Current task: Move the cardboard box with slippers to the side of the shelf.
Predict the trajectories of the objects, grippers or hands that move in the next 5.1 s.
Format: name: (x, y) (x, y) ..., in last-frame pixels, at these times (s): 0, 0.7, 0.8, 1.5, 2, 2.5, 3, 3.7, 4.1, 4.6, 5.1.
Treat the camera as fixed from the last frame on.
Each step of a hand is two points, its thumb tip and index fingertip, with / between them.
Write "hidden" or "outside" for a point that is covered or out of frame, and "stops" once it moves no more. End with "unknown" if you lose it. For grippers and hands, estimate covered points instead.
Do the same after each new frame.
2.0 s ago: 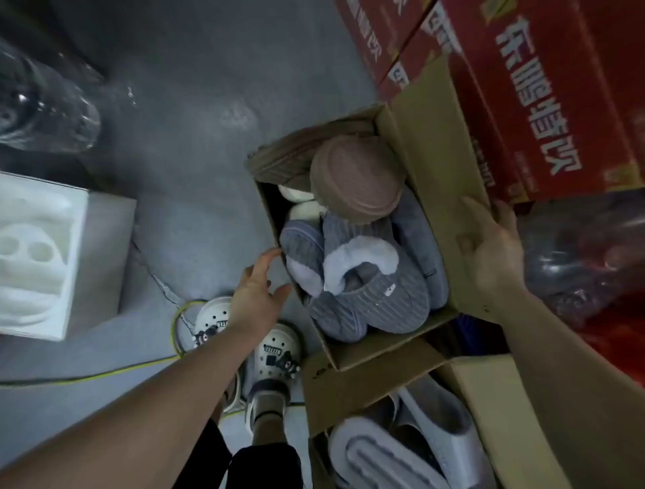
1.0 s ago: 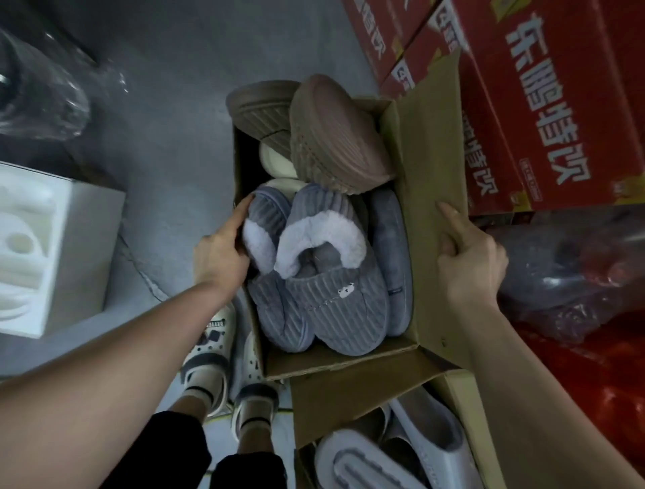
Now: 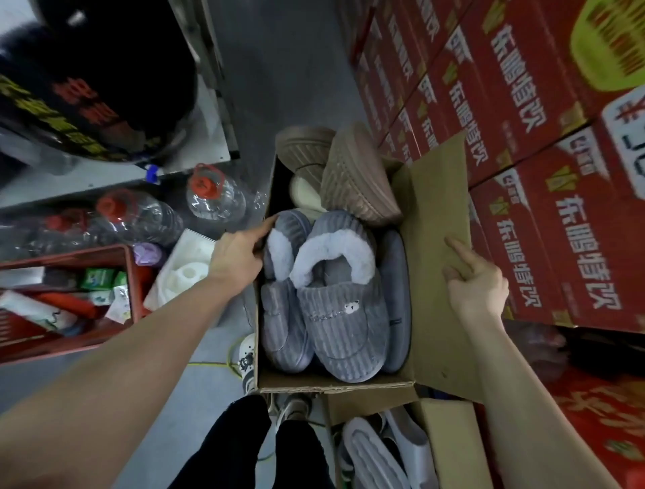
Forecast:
cardboard box of plush slippers: (343, 272) (346, 68) (354, 29) outside outside outside outside outside outside outside outside
left hand: (259, 250)/(277, 213) (214, 11)/outside outside outside outside outside outside outside outside outside outside
right hand: (450, 273)/(447, 238) outside outside outside outside outside outside outside outside outside outside

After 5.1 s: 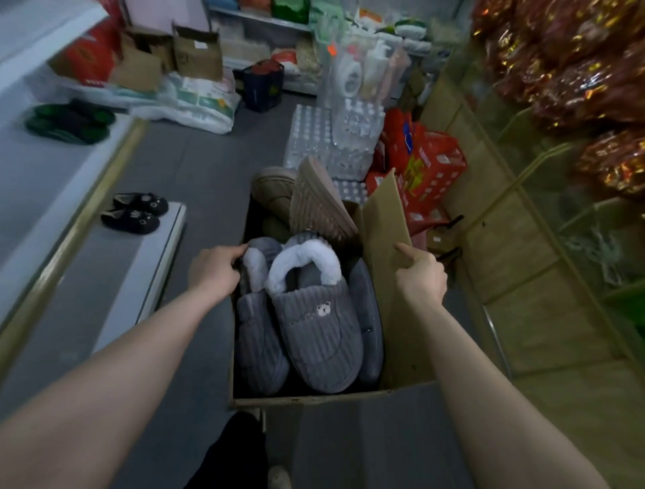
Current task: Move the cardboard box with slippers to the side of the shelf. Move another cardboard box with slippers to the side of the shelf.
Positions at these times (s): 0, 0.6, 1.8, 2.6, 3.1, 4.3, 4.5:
cardboard box of plush slippers: (314, 294) (330, 218) (333, 214) (335, 228) (335, 228) hidden hidden
left hand: (236, 267)/(256, 244) (289, 168)/(296, 159) (297, 177)/(300, 170) (305, 108)/(299, 104) (279, 167)/(262, 160) unknown
right hand: (406, 276)/(398, 241) (392, 173)/(389, 160) (380, 178)/(378, 168) (331, 98)/(320, 88) (294, 148)/(270, 141) unknown

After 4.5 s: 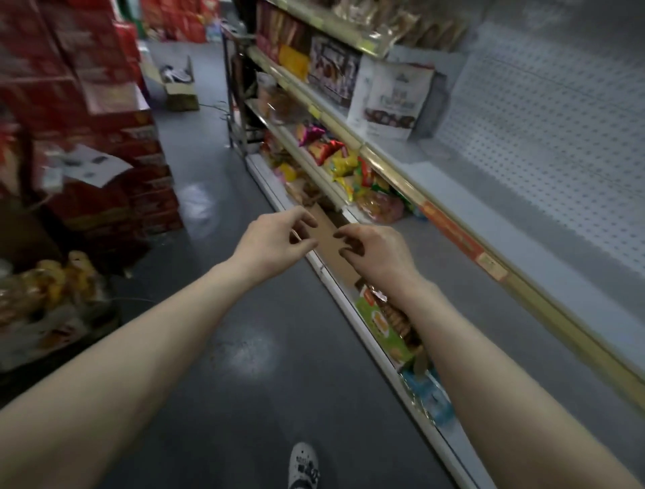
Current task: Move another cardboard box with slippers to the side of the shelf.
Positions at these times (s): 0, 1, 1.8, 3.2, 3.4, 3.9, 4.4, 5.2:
left hand: (317, 244)/(316, 229) (196, 78)/(195, 73) (177, 16)/(176, 13) outside outside outside outside (174, 21)/(172, 22)
right hand: (342, 253)/(334, 237) (217, 86)/(210, 79) (190, 19)/(186, 15) outside outside outside outside/(142, 0) (164, 20)/(163, 22)

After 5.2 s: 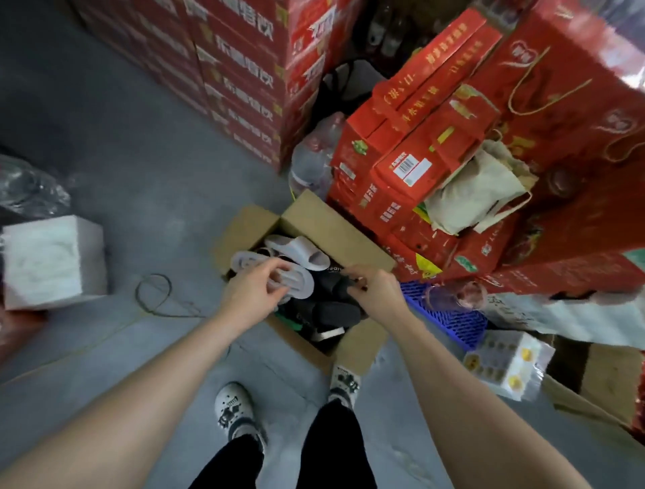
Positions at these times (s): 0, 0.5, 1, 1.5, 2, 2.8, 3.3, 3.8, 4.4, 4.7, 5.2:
cardboard box of rubber slides: (307, 290) (307, 290) (304, 295) (303, 298) (308, 295) (220, 272) (135, 156) (45, 27) outside outside outside
light gray slide slipper: (274, 274) (274, 274) (274, 274) (273, 275) (270, 277) (146, 218) (8, 57) outside outside outside outside
light gray slide slipper: (299, 251) (299, 251) (299, 251) (300, 253) (299, 254) (223, 201) (109, 57) outside outside outside outside
left hand: (288, 286)/(290, 270) (307, 303)/(302, 287) (324, 276)/(318, 262) (286, 314)/(278, 294) (266, 339)/(249, 315) (63, 318)/(23, 267) outside outside outside outside outside
right hand: (354, 287)/(344, 273) (354, 264)/(343, 246) (344, 244)/(343, 221) (340, 265)/(324, 250) (339, 261)/(321, 245) (276, 203)/(244, 171) outside outside outside outside outside

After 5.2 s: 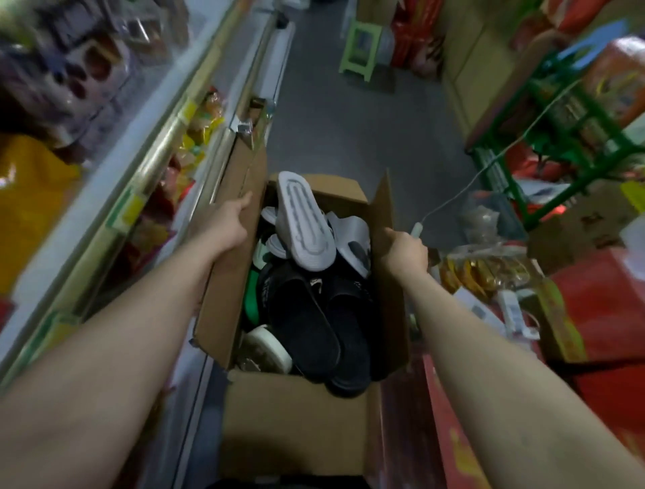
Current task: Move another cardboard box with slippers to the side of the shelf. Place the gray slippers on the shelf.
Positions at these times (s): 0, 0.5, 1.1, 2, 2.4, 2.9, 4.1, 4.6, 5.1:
cardboard box of rubber slides: (307, 297) (330, 166) (352, 80) (366, 27) (375, 28) (372, 57) (368, 86) stops
light gray slide slipper: (305, 222) (328, 97) (353, 21) outside outside (369, 22) (366, 49) (366, 55) (370, 48)
light gray slide slipper: (350, 242) (358, 110) (375, 33) outside outside (382, 24) (377, 55) (376, 61) (380, 55)
left hand: (233, 230)/(250, 188) (282, 99)/(292, 75) (320, 19)/(327, 4) outside outside (354, 23)/(356, 15) (364, 52)/(362, 47) (366, 59)/(356, 57) (371, 49)/(369, 52)
right hand: (393, 252)/(386, 230) (387, 110)/(381, 101) (398, 25)/(394, 23) outside outside (396, 26)/(392, 24) (379, 57)/(378, 55) (377, 59)/(375, 62) (381, 55)/(380, 56)

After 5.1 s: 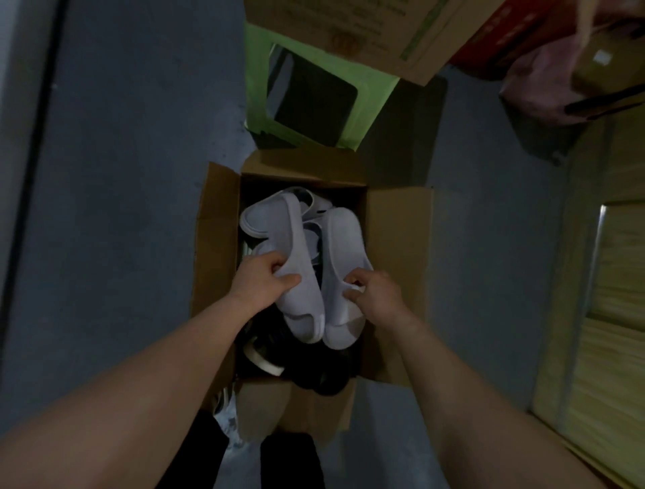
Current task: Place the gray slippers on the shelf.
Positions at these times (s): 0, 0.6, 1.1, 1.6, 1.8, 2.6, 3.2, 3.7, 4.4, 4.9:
light gray slide slipper: (294, 270) (198, 408) outside hidden hidden hidden hidden hidden hidden hidden
light gray slide slipper: (345, 279) (348, 364) (474, 469) hidden hidden hidden hidden hidden hidden hidden
left hand: (300, 276)/(292, 269) (248, 360)/(271, 282) unknown
right hand: (345, 290)/(344, 287) (382, 299)/(388, 289) unknown

